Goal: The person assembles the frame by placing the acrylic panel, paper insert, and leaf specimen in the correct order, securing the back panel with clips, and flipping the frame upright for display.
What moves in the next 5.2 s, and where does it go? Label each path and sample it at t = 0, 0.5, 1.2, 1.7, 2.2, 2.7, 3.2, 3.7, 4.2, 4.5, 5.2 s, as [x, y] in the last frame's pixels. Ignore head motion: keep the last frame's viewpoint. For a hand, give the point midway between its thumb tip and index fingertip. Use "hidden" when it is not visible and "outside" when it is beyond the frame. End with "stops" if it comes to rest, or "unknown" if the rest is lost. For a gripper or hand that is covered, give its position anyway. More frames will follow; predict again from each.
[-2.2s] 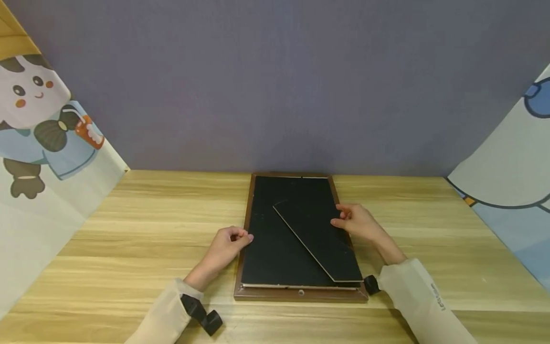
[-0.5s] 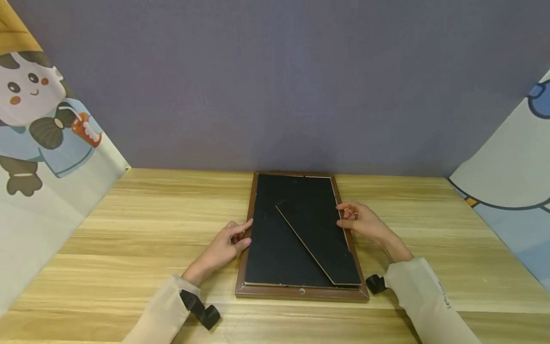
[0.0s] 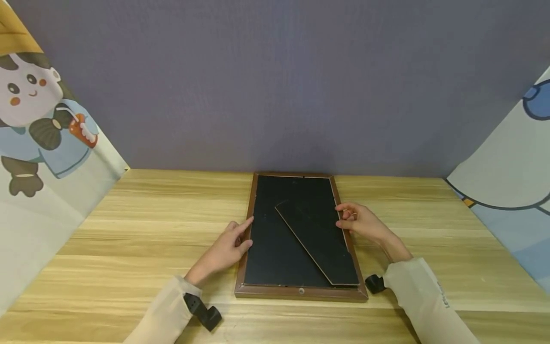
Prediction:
left hand: [254, 231] [253, 232] [251, 234] [251, 235] [259, 221] [260, 221] [260, 220] [260, 221] [247, 235] [247, 234] [250, 231]
right hand: [339, 217] [340, 217] [344, 208] [339, 196] [333, 182] [335, 180] [333, 180] [333, 180] [332, 196] stops

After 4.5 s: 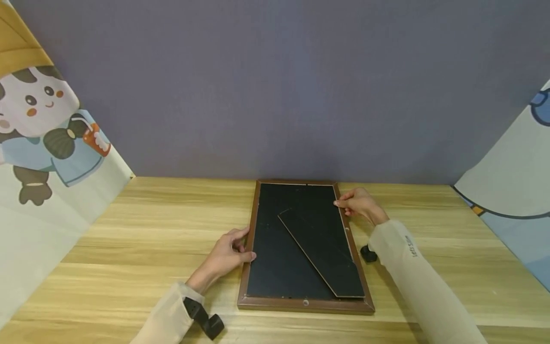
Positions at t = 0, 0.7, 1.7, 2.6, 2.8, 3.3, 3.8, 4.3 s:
left hand: [254, 243] [258, 239] [257, 243] [267, 232] [268, 231] [270, 226] [266, 232] [262, 238]
right hand: [339, 204] [341, 200] [335, 196] [318, 182] [318, 181] [317, 177] [317, 184] [315, 190]

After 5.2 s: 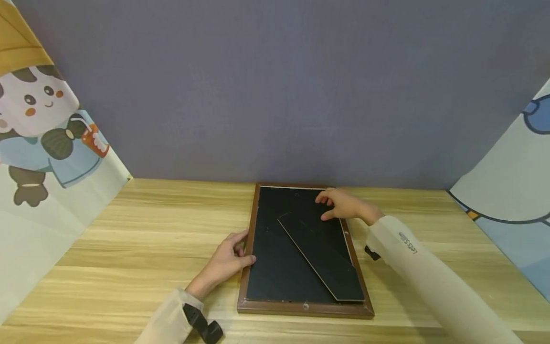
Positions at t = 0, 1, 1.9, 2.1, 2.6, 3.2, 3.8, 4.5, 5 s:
right hand: [321, 212] [340, 251] [346, 258] [346, 258] [347, 257] [355, 254] [351, 252] [352, 243] [341, 251]

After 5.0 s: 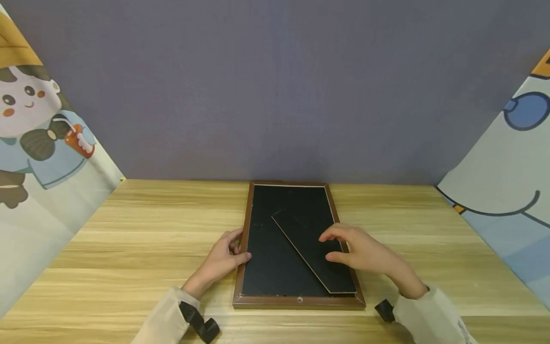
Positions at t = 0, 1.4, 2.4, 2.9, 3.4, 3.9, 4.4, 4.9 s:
left hand: [249, 244] [239, 246] stops
right hand: [327, 252] [277, 280] [277, 280] [279, 276] [308, 251] [330, 243] [329, 246] [330, 248]

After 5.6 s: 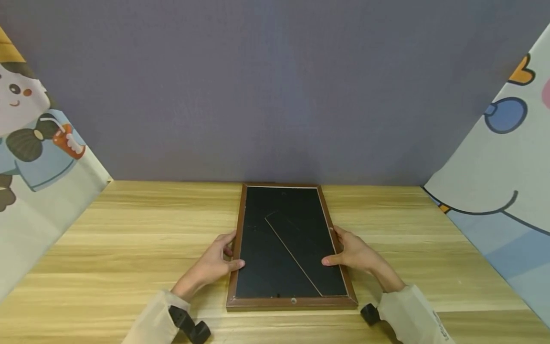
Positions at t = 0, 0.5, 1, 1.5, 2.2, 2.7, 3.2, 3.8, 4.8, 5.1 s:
brown wooden picture frame: [287, 243] [288, 243] [287, 244] [287, 243] [287, 242] [287, 243] [286, 243] [286, 243] [285, 212] [285, 204]
black back panel with kickstand: [287, 241] [288, 241] [287, 242] [287, 241] [287, 241] [287, 241] [286, 241] [286, 241] [285, 212] [285, 204]
left hand: [240, 249] [240, 239] [243, 213] [248, 206] [249, 207] [250, 207] [237, 212] [244, 243] [237, 218] [236, 212]
right hand: [331, 245] [331, 245] [331, 245] [331, 245] [331, 245] [331, 244] [331, 243] [330, 243] [334, 221] [336, 213]

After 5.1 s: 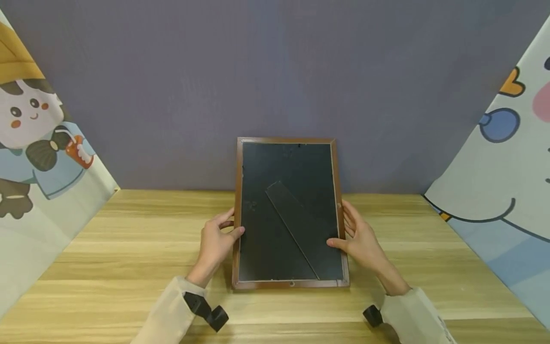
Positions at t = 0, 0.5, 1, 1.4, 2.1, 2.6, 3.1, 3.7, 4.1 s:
brown wooden picture frame: [289, 211] [289, 190] [287, 173] [287, 164] [288, 164] [290, 166] [291, 168] [292, 175] [293, 179]
black back panel with kickstand: [289, 211] [289, 190] [287, 173] [287, 164] [288, 165] [290, 167] [291, 170] [292, 177] [293, 183]
left hand: [240, 220] [239, 203] [238, 186] [239, 178] [241, 177] [242, 176] [242, 178] [242, 185] [242, 189]
right hand: [338, 221] [338, 203] [334, 191] [332, 184] [331, 183] [334, 184] [312, 201] [311, 221] [311, 231]

